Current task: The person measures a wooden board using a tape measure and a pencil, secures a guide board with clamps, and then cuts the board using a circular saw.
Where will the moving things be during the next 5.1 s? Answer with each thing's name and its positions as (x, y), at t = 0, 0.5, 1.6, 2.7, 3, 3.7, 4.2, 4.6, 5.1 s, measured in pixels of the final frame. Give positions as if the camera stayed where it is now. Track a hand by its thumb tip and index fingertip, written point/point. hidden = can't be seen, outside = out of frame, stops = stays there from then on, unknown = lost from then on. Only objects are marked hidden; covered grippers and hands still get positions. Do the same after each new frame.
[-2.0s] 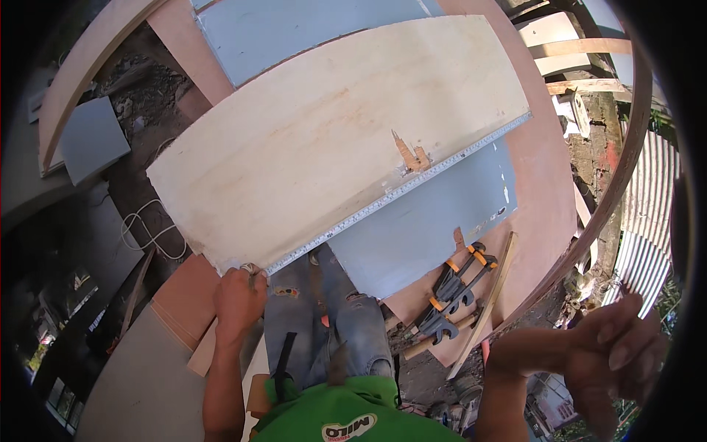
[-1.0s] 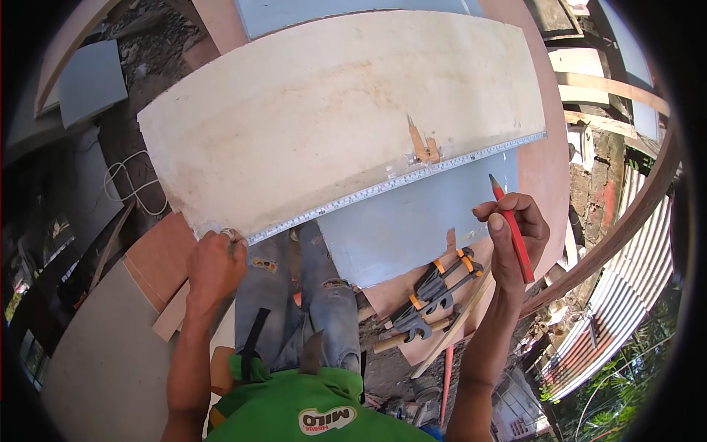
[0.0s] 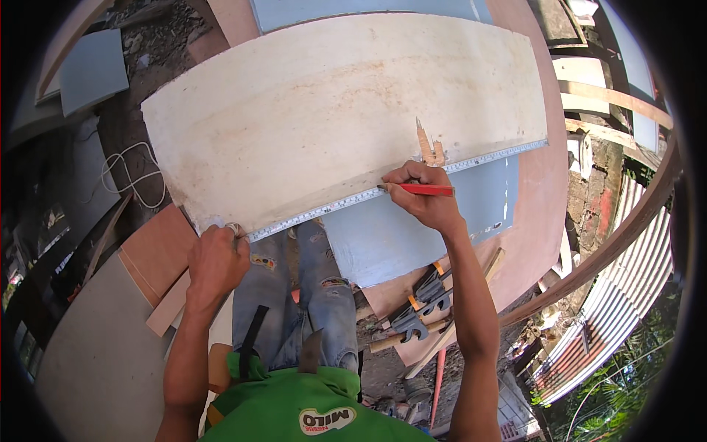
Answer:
right hand: (394, 187)/(395, 186) (394, 186)/(395, 184) (407, 182)/(407, 181) (408, 182)/(410, 181) (408, 182)/(408, 180) (408, 184)/(409, 182) (392, 191)/(395, 190) stops

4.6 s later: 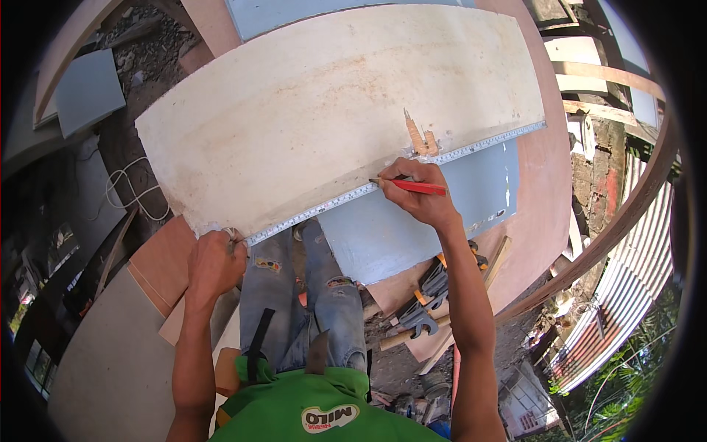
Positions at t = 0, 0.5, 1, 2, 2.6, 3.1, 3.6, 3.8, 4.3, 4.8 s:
tape measure with yellow strap: (232, 240) (232, 239) (231, 240) (221, 274) (186, 280) (186, 281) (186, 272) (185, 271) (187, 270) (188, 263)
red carpenter pencil: (410, 186) (409, 186) (482, 196) (443, 184) (473, 192) (416, 185) (420, 185) (416, 185) (416, 184) (409, 182)
left hand: (240, 245)/(236, 244) (240, 244)/(235, 245) (241, 247)/(236, 247) (230, 278)/(224, 283) (196, 284)/(190, 286) (197, 285)/(194, 287) (194, 275)/(193, 277) (194, 274)/(191, 276) (193, 273)/(192, 276) (199, 267)/(197, 271)
right hand: (383, 184)/(386, 184) (383, 184)/(388, 185) (469, 168)/(455, 174) (422, 175)/(416, 183) (455, 181)/(468, 173) (395, 188)/(394, 185) (398, 180)/(393, 189) (395, 181)/(392, 191) (396, 183)/(391, 187) (388, 179)/(381, 182)

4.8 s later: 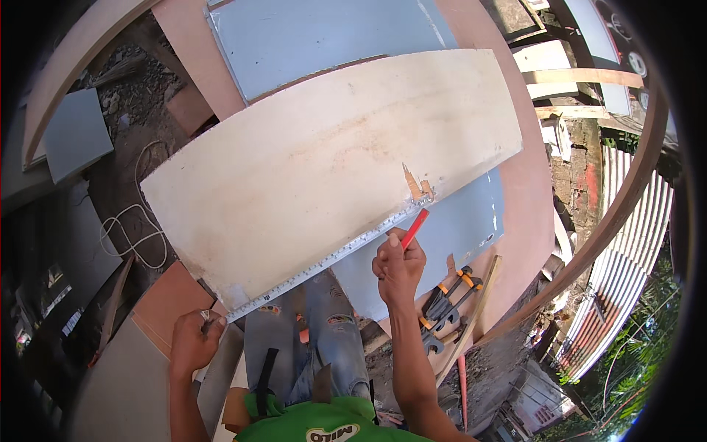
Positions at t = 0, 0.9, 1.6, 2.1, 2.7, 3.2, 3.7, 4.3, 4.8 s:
tape measure with yellow strap: (211, 320) (185, 207) (165, 178) (167, 170) stops
red carpenter pencil: (412, 231) (409, 87) (415, 103) (425, 94) (387, 60) (380, 65) (378, 66) (375, 67) hidden
left hand: (223, 324)/(220, 327) (195, 209)/(191, 213) (175, 179)/(170, 185) (175, 171)/(168, 177) stops
right hand: (394, 232)/(387, 233) (400, 84)/(398, 99) (406, 109)/(401, 122) (410, 75)/(410, 89) (351, 54)/(357, 59) (349, 62)/(356, 68) (348, 71)/(356, 74) (345, 75)/(351, 76) unknown

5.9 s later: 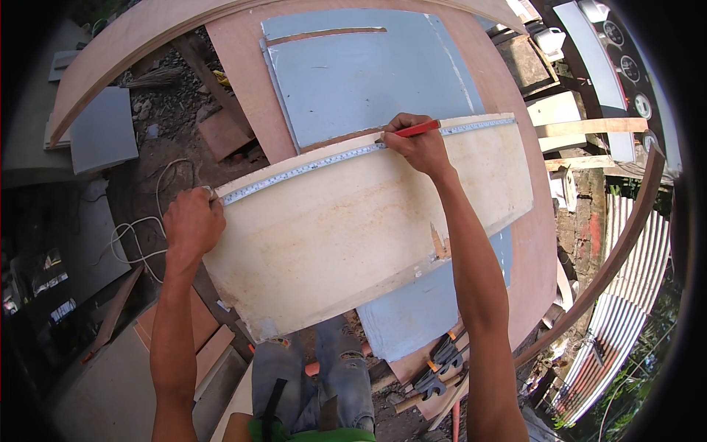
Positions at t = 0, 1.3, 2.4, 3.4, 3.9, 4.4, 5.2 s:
cream plywood board: (371, 223) (371, 223) (371, 223) (366, 191) (393, 248) (388, 252) (388, 268)
tape measure with yellow strap: (210, 198) (248, 236) (458, 289) (460, 298) stops
red carpenter pencil: (411, 131) (429, 353) (382, 427) outside hidden hidden hidden
left hand: (218, 203)/(208, 203) (279, 236)/(256, 212) (457, 309)/(471, 285) (243, 287)/(241, 270) (311, 373)/(317, 359) (317, 369)/(321, 354) (282, 402)/(284, 387)
right hand: (386, 136)/(391, 138) (438, 336)/(417, 344) (378, 429)/(375, 424) outside unknown

